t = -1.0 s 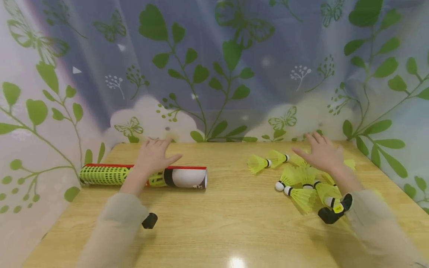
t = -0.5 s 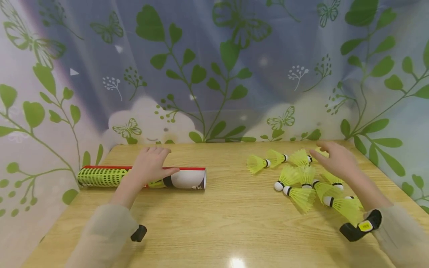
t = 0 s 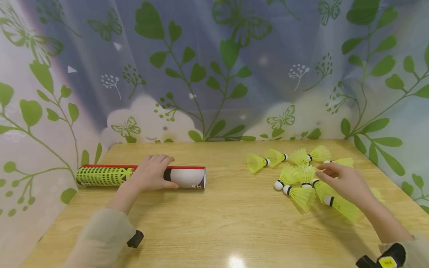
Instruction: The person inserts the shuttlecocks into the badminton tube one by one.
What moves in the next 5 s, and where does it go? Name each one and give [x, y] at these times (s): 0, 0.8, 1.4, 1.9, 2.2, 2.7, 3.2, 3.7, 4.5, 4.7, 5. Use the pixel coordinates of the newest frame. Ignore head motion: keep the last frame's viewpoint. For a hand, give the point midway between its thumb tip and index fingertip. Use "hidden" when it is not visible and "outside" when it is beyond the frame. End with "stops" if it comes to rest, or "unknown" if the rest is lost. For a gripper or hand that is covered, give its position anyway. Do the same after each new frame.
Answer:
badminton tube: [141, 176] [141, 177] [141, 177] [147, 172] [158, 171] [169, 173] [176, 174] stops
yellow shuttlecock: [298, 195] [298, 195] [299, 193] [294, 185] [286, 180] [272, 171] [259, 166] [252, 168] [246, 168] stops
left hand: [178, 170] [179, 176] [178, 175] [183, 169] [191, 168] [202, 169] [209, 170] stops
right hand: [311, 168] [298, 186] [299, 184] [295, 178] [287, 174] [275, 164] [264, 160] [255, 162] [244, 164] stops

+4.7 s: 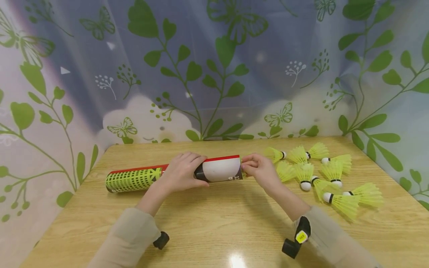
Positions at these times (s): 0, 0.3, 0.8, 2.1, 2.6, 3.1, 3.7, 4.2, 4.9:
yellow shuttlecock: [286, 172] [286, 172] [286, 172] [286, 172] [288, 175] [287, 178] [281, 164] [266, 160] [250, 166]
right hand: [240, 163] [240, 163] [239, 164] [277, 160] [283, 162] [282, 165] [279, 155] [264, 155] [246, 166]

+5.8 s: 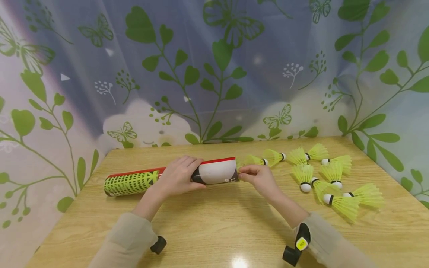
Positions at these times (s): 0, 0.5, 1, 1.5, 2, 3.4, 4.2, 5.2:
yellow shuttlecock: [304, 176] [304, 176] [304, 176] [304, 176] [304, 176] [304, 176] [297, 180] [271, 171]
right hand: [238, 172] [238, 173] [236, 173] [240, 170] [269, 161] [302, 164] [298, 170] [277, 161]

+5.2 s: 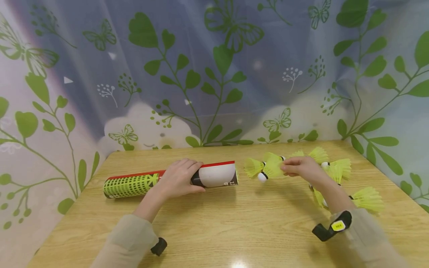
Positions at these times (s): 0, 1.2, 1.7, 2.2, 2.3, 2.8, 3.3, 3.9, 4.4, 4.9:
yellow shuttlecock: [271, 170] [246, 167] [241, 171] [238, 173] [239, 174] hidden hidden hidden hidden hidden
right hand: [277, 164] [249, 169] [243, 173] [238, 175] [238, 175] [236, 175] [237, 175] [261, 172] [292, 168] [325, 168]

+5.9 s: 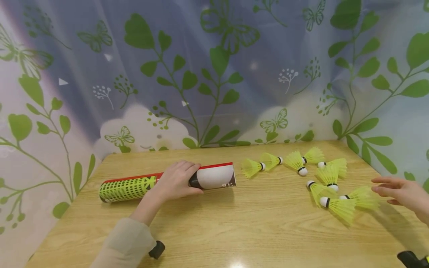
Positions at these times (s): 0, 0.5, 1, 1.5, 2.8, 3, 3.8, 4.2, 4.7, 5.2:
yellow shuttlecock: [361, 197] [361, 197] [366, 188] [357, 168] [286, 161] [276, 164] [252, 170] [247, 171] [244, 171] [240, 173]
right hand: [362, 179] [361, 183] [369, 178] [362, 163] [293, 156] [285, 158] [259, 163] [252, 165] [245, 168] [240, 170]

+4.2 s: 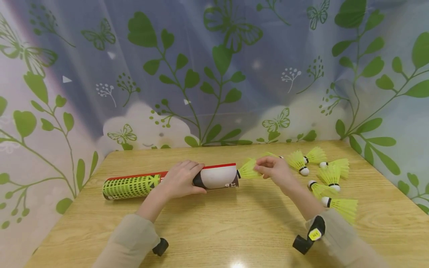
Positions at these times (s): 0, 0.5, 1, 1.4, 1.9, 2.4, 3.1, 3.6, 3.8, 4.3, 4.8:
yellow shuttlecock: [248, 170] [245, 171] [242, 173] [240, 174] [237, 175] hidden hidden hidden hidden hidden hidden
right hand: [253, 164] [246, 167] [241, 169] [239, 170] [236, 171] [235, 172] [236, 173] [250, 171] [261, 169] [290, 167] [321, 173]

